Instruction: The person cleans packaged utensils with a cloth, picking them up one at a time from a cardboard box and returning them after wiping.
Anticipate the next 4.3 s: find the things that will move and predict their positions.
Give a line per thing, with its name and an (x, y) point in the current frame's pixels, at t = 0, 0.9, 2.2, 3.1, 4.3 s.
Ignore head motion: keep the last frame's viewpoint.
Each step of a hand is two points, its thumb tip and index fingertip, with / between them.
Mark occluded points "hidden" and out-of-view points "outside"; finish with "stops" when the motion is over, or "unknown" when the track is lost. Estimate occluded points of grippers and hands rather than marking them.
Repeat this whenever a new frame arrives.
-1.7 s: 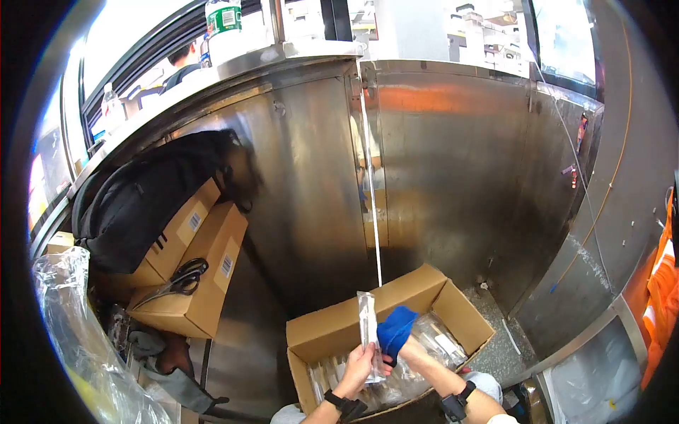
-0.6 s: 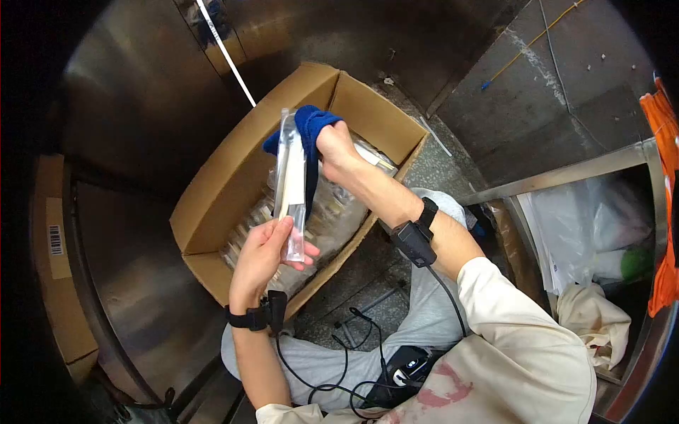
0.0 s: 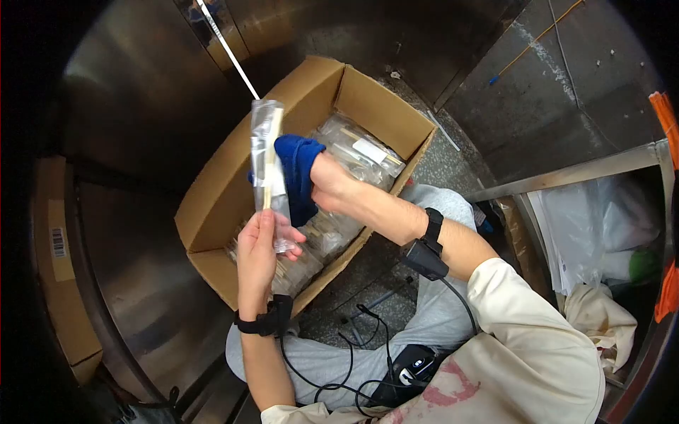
blue cloth: (296, 170) (296, 159) (288, 221) (291, 230) (282, 217)
clear chopstick packet: (269, 175) (296, 202) (221, 228) (238, 234) (246, 219)
left hand: (268, 209)/(287, 223) (280, 210)/(291, 226) (190, 198)/(205, 194) (204, 195)/(217, 194) (230, 204)/(238, 213)
right hand: (282, 145)/(269, 157) (280, 155)/(276, 157) (276, 240)/(271, 241) (281, 242)/(279, 249) (277, 226)/(272, 233)

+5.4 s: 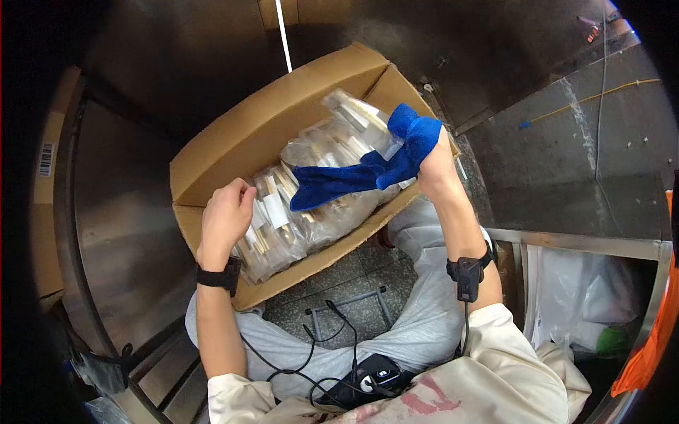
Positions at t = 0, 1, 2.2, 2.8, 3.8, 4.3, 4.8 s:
blue cloth: (387, 161) (464, 124) (296, 181) (286, 177) (293, 157) (271, 175) (262, 192)
clear chopstick packet: (363, 122) (353, 143) stops
clear chopstick packet: hidden hidden (250, 157) (252, 156) (268, 223) (264, 230) (262, 247)
left hand: (251, 190)/(246, 196) (318, 194)/(302, 203) (237, 178)/(236, 184) (264, 195)/(267, 205) (283, 281)/(282, 272) (224, 177)/(224, 206) (209, 165)/(209, 193)
right hand: (402, 123)/(396, 136) (508, 132)/(475, 94) (244, 153)/(239, 144) (247, 171)/(247, 161) (245, 151)/(258, 144) (228, 178)/(236, 173) (215, 204)/(221, 196)

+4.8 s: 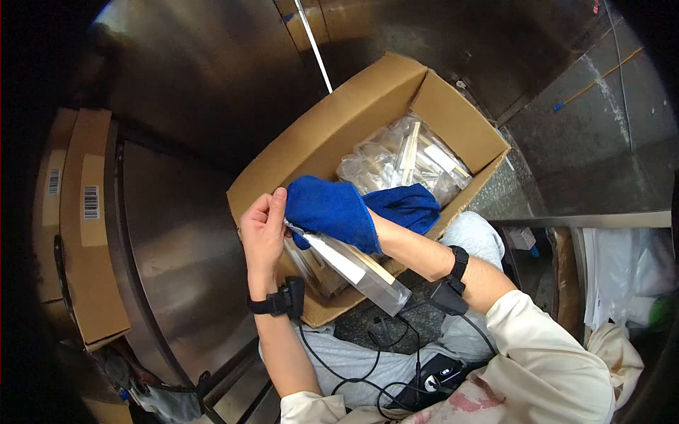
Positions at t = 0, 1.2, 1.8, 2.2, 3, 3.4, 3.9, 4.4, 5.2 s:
blue cloth: (339, 210) (346, 228) (347, 215) (344, 212) (364, 199) (388, 167) (367, 193) (408, 156) (428, 187)
clear chopstick packet: (346, 263) (257, 242) (318, 238) (344, 245) (267, 211) (313, 156) (338, 155) (365, 187) (395, 162)
left hand: (280, 189)/(283, 217) (171, 226)/(190, 228) (247, 194)/(253, 217) (280, 196)/(288, 215) (187, 210)/(206, 217) (254, 187)/(270, 194) (340, 202)/(343, 220) (355, 252)/(357, 267) (272, 209)/(293, 222)
right hand: (294, 227)/(297, 218) (332, 257)/(320, 255) (309, 228)/(307, 225) (304, 231)/(305, 228) (318, 191)/(324, 209) (376, 116)/(363, 123) (336, 168)/(319, 183) (381, 107)/(356, 120) (419, 171)/(421, 167)

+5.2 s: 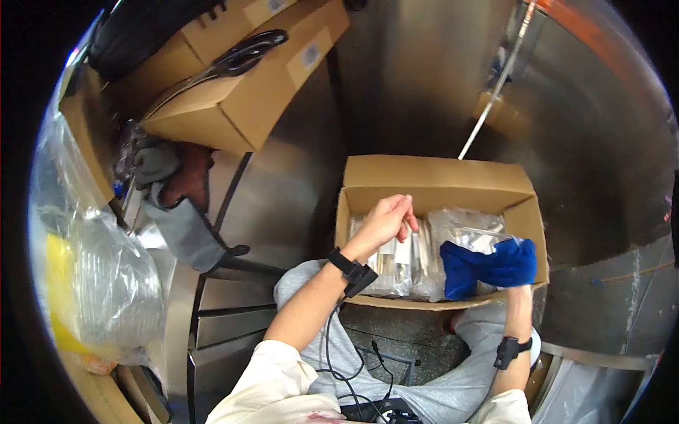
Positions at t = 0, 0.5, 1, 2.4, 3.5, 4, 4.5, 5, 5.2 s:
blue cloth: (490, 265) (479, 264) (516, 261) (542, 265) (532, 267) (529, 264) (533, 270) (578, 284) (579, 282)
clear chopstick packet: (510, 240) (525, 245) stops
large clear plastic bag of utensil packets: (465, 238) (465, 238) (465, 238) (465, 238) (465, 238) (465, 238) (465, 238) (478, 252) (482, 249)
left hand: (409, 196)/(412, 215) (430, 267)/(417, 267) (440, 286)/(436, 267) (430, 287)/(433, 267) (381, 234)/(395, 228) (398, 296)/(423, 270) (401, 266)/(421, 260) (469, 279)/(447, 288) (466, 274)/(453, 280)
right hand: (494, 250)/(494, 250) (463, 253)/(460, 248) (526, 236)/(524, 227) (578, 255)/(568, 251) (563, 247)/(556, 248) (554, 249)/(554, 249) (567, 250)/(557, 250) (612, 288)/(606, 275) (607, 284)/(600, 271)

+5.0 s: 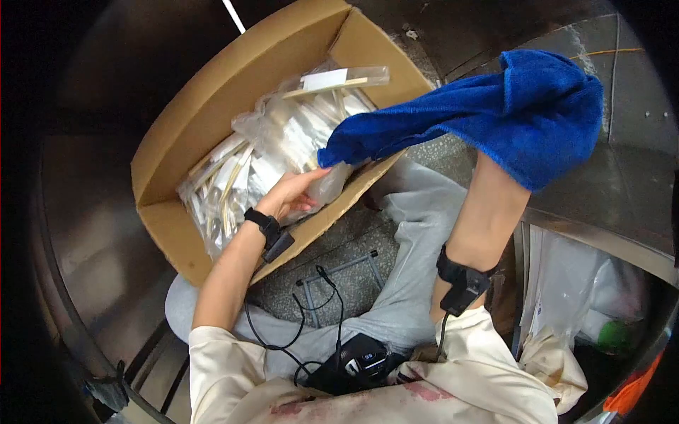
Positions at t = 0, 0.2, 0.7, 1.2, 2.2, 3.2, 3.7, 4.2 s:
blue cloth: (499, 111) (498, 108) (491, 107) (502, 106) (499, 111) (488, 110) (475, 105) (413, 96)
clear chopstick packet: (217, 157) (217, 157) (217, 157) (217, 157) (217, 157) (217, 157) (233, 174) (195, 181)
large clear plastic bag of utensil packets: (300, 136) (302, 129) (301, 148) (300, 149) (297, 145) (313, 134) (297, 155) (297, 155)
left hand: (326, 166)/(316, 188) (320, 163)/(312, 178) (290, 212)/(275, 216) (244, 126)/(241, 140) (186, 133)/(196, 151) (330, 133)/(299, 117) (231, 197)/(208, 178) (196, 201)/(182, 216)
right hand: (587, 106)/(563, 81) (570, 96)/(542, 72) (558, 87)/(534, 68) (557, 80)/(535, 68) (545, 79)/(523, 71) (545, 77)/(520, 75) (530, 62)/(494, 56) (443, 33)/(404, 37)

